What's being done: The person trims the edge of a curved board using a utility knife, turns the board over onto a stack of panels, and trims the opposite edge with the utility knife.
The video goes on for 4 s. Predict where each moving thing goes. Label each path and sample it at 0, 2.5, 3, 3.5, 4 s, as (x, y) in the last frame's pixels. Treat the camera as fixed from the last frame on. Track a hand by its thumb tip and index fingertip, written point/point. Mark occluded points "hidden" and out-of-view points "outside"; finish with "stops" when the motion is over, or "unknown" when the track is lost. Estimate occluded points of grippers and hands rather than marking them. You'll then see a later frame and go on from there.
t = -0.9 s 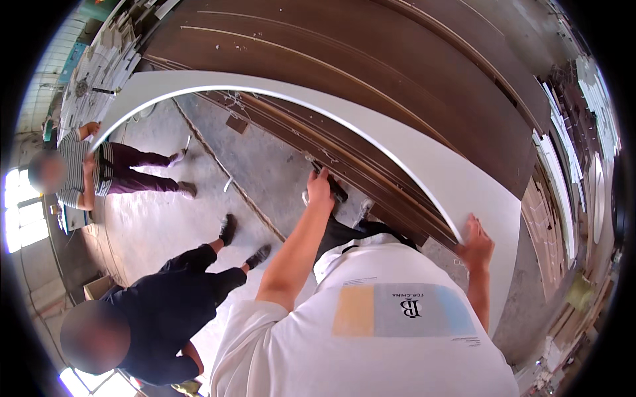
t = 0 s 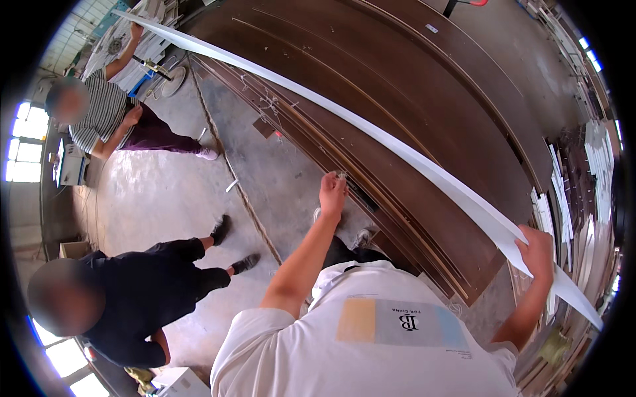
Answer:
white curved arch board: (343, 114) (383, 230) (328, 177) (329, 120) (350, 119)
left hand: (343, 178)/(337, 173) (292, 290)/(283, 291) (295, 177)/(309, 162) (309, 119)/(322, 112) (314, 103)/(327, 89)

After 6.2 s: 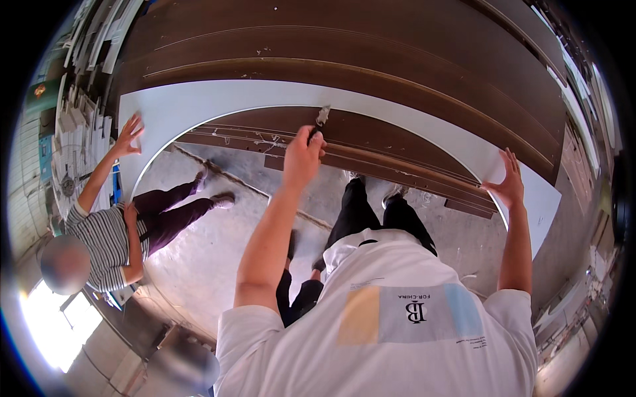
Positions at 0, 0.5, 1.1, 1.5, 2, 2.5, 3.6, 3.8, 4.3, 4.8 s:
black-handled utility knife: (316, 130) (306, 112) (321, 112) (357, 118) (415, 137) (457, 160) (509, 222) (512, 230) (514, 230) (517, 238)
left hand: (319, 133)/(320, 134) (313, 121)/(311, 129) (329, 121)/(327, 129) (363, 130)/(361, 136) (409, 147)/(404, 153) (441, 164)/(434, 170) (491, 222)/(484, 223) (495, 231)/(488, 230) (491, 229)/(483, 228) (495, 236)/(488, 235)
right hand: (488, 186)/(502, 150) (502, 178)/(514, 163) (509, 175)/(514, 164) (512, 174)/(513, 164) (513, 174)/(513, 165) (513, 173)/(513, 164) (512, 177)/(509, 164) (513, 180)/(511, 165) (522, 267)/(520, 270) (518, 266)/(508, 271)

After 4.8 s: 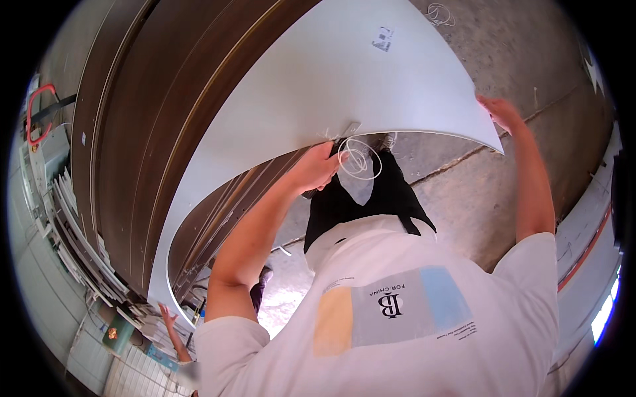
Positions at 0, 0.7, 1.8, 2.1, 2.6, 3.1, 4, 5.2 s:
white curved arch board: (171, 223) (171, 223) (171, 223) (178, 244) (168, 219) (171, 241) (167, 226) (174, 218)
black-handled utility knife: (337, 146) (423, 143) (488, 175) (419, 177) (359, 210) (297, 253) (188, 263) (207, 249)
left hand: (350, 151)/(337, 164) (430, 149)/(419, 157) (489, 182)/(476, 179) (432, 178)/(417, 178) (360, 207)/(365, 205) (288, 249)/(289, 244) (183, 260)/(178, 259) (205, 244)/(201, 241)
right hand: (479, 96)/(482, 110) (469, 97)/(475, 113) (462, 94)/(469, 111) (457, 95)/(452, 90) (442, 51)/(435, 49) (477, 119)/(469, 113) (500, 170)/(493, 163) (496, 161)/(488, 155)

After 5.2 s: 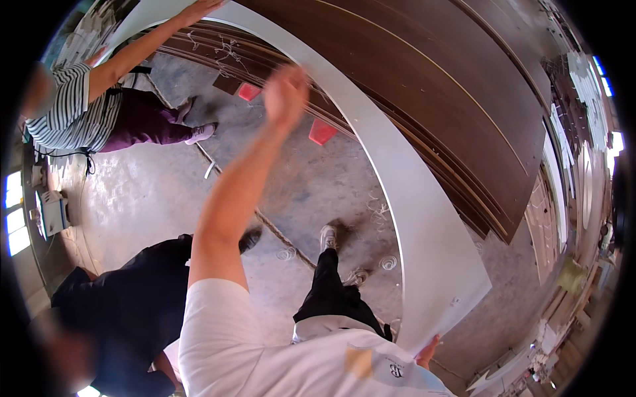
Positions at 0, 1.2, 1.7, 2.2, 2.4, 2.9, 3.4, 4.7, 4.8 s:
white curved arch board: (266, 30) (312, 68) (344, 104) (384, 150) (391, 178) (420, 237) (426, 282) (427, 324) (426, 322)
black-handled utility knife: (292, 79) (363, 170) (316, 90) (388, 261) (353, 172) (388, 258) (361, 232) (372, 350) (360, 362)
left hand: (304, 77)/(305, 70) (371, 168)/(379, 163) (324, 90)/(324, 80) (400, 256)/(409, 256) (370, 167)/(368, 159) (396, 255)/(411, 253) (376, 228)/(382, 221) (383, 354)/(393, 354) (370, 368)/(380, 368)
right hand: (440, 335)/(431, 328) (439, 328)/(430, 319) (426, 333)/(418, 327) (427, 332)/(418, 324) (425, 336)/(417, 331) (417, 330)/(410, 332) (415, 328)/(408, 329) (421, 330)/(412, 327) (421, 329)/(413, 326)

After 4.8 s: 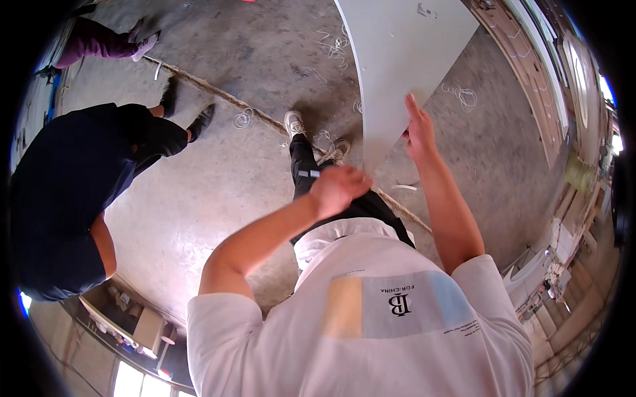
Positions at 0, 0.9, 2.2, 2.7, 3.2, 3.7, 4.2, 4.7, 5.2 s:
black-handled utility knife: (333, 176) (337, 131) (289, 138) (310, 63) (259, 20) outside outside hidden hidden
left hand: (354, 189)/(371, 183) (357, 140)/(378, 134) (293, 109)/(290, 114) (316, 45)/(315, 49) (277, 15)/(275, 21) outside outside unknown
right hand: (410, 95)/(398, 104) (412, 97)/(402, 107) (465, 66)/(447, 74) (483, 11)/(470, 20) outside/(486, 1) outside unknown

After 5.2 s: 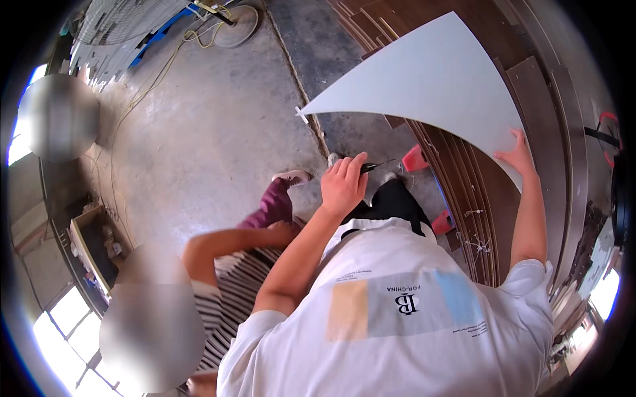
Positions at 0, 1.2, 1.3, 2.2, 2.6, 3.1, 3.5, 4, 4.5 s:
black-handled utility knife: (366, 168) (261, 159) (259, 161) (270, 153) (276, 159) (307, 157) (346, 152) (395, 154) (453, 167)
left hand: (365, 174)/(366, 155) (264, 151)/(266, 158) (260, 157)/(268, 162) (267, 156)/(265, 167) (275, 165)/(268, 175) (309, 165)/(299, 173) (347, 159)/(335, 168) (399, 161)/(384, 169) (455, 174)/(442, 179)
right hand: (497, 154)/(514, 127) (481, 145)/(509, 136) (481, 143)/(509, 135) (490, 147)/(515, 139) (491, 148)/(517, 139) (487, 148)/(513, 140) (482, 147)/(510, 138) (490, 141)/(505, 137) (498, 143)/(503, 137)

